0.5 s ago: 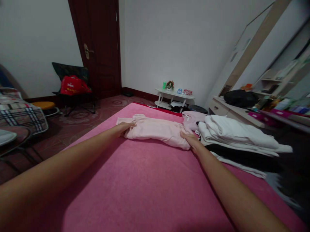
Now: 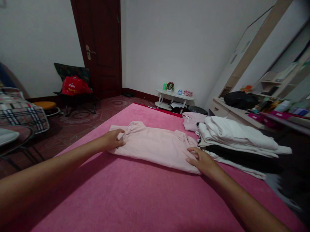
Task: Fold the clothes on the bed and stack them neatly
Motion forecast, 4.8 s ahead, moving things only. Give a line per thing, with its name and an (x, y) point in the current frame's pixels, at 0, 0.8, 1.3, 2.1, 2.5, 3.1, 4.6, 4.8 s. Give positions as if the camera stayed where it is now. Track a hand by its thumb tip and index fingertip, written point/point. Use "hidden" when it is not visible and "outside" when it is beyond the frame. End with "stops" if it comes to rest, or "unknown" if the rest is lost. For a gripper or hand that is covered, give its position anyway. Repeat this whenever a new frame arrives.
light pink T-shirt: (156, 147) (158, 144) (158, 143) (162, 143) (163, 142) (160, 143) (161, 145) (161, 146)
left hand: (124, 141)/(124, 131) (152, 137)/(150, 131) (146, 130)/(143, 125) (141, 129)/(141, 125) (137, 126)/(139, 124) unknown
right hand: (189, 159)/(188, 150) (167, 139)/(168, 133) (174, 135)/(174, 132) (144, 141)/(143, 130) (142, 137)/(141, 130) (134, 137)/(134, 131) (192, 145)/(190, 142) (193, 151)/(196, 145)

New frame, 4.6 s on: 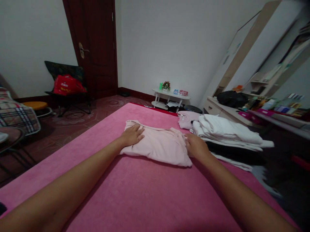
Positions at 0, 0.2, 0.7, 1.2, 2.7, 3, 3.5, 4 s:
light pink T-shirt: (156, 144) (157, 144) (157, 146) (153, 142) (153, 147) (154, 146) (149, 143) (150, 143)
left hand: (143, 135)/(143, 129) (144, 137)/(145, 131) (168, 143)/(170, 136) (182, 157)/(181, 146) (161, 144)/(165, 143) (154, 139)/(157, 140) (126, 128)/(124, 130) (130, 137)/(126, 134)
right hand: (186, 142)/(184, 139) (187, 148)/(190, 142) (184, 145)/(187, 144) (190, 138)/(191, 134) (166, 134)/(163, 131) (170, 141)/(163, 134) (171, 138)/(178, 129) (170, 138)/(175, 137)

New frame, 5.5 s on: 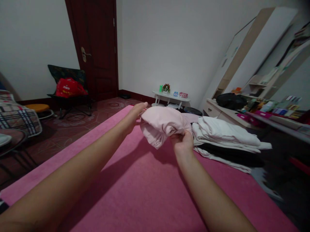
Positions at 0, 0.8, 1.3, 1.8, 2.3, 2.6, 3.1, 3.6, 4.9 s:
light pink T-shirt: (162, 125) (159, 144) (159, 145) (160, 146) stops
left hand: (149, 105)/(151, 109) (147, 140)/(150, 131) (160, 167)/(163, 141) (162, 161)/(161, 141) (161, 139)/(158, 138) stops

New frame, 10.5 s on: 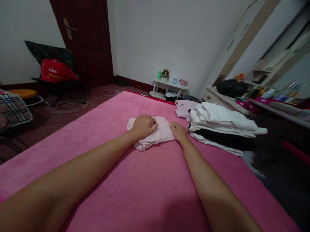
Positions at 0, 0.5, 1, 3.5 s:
left hand: (157, 125)/(155, 124) (157, 125)/(155, 124) (160, 131)/(157, 122) (151, 129)/(152, 126)
right hand: (170, 124)/(168, 124) (170, 124)/(168, 124) (164, 121)/(161, 117) unknown

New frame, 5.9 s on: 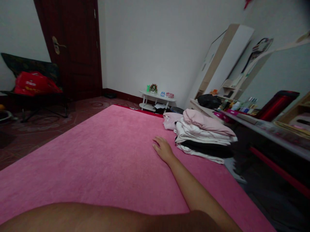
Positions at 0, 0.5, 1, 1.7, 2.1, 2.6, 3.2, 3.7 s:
light pink T-shirt: (204, 121) (204, 121) (204, 121) (190, 109) (137, 141) (148, 144) (154, 143) (138, 142)
right hand: (154, 144)/(152, 139) (154, 144)/(153, 139) (168, 133)/(166, 125) (200, 92)/(196, 98) (150, 133)/(150, 138) (153, 142)/(157, 129) (163, 136)/(161, 131) (157, 148)/(153, 150)

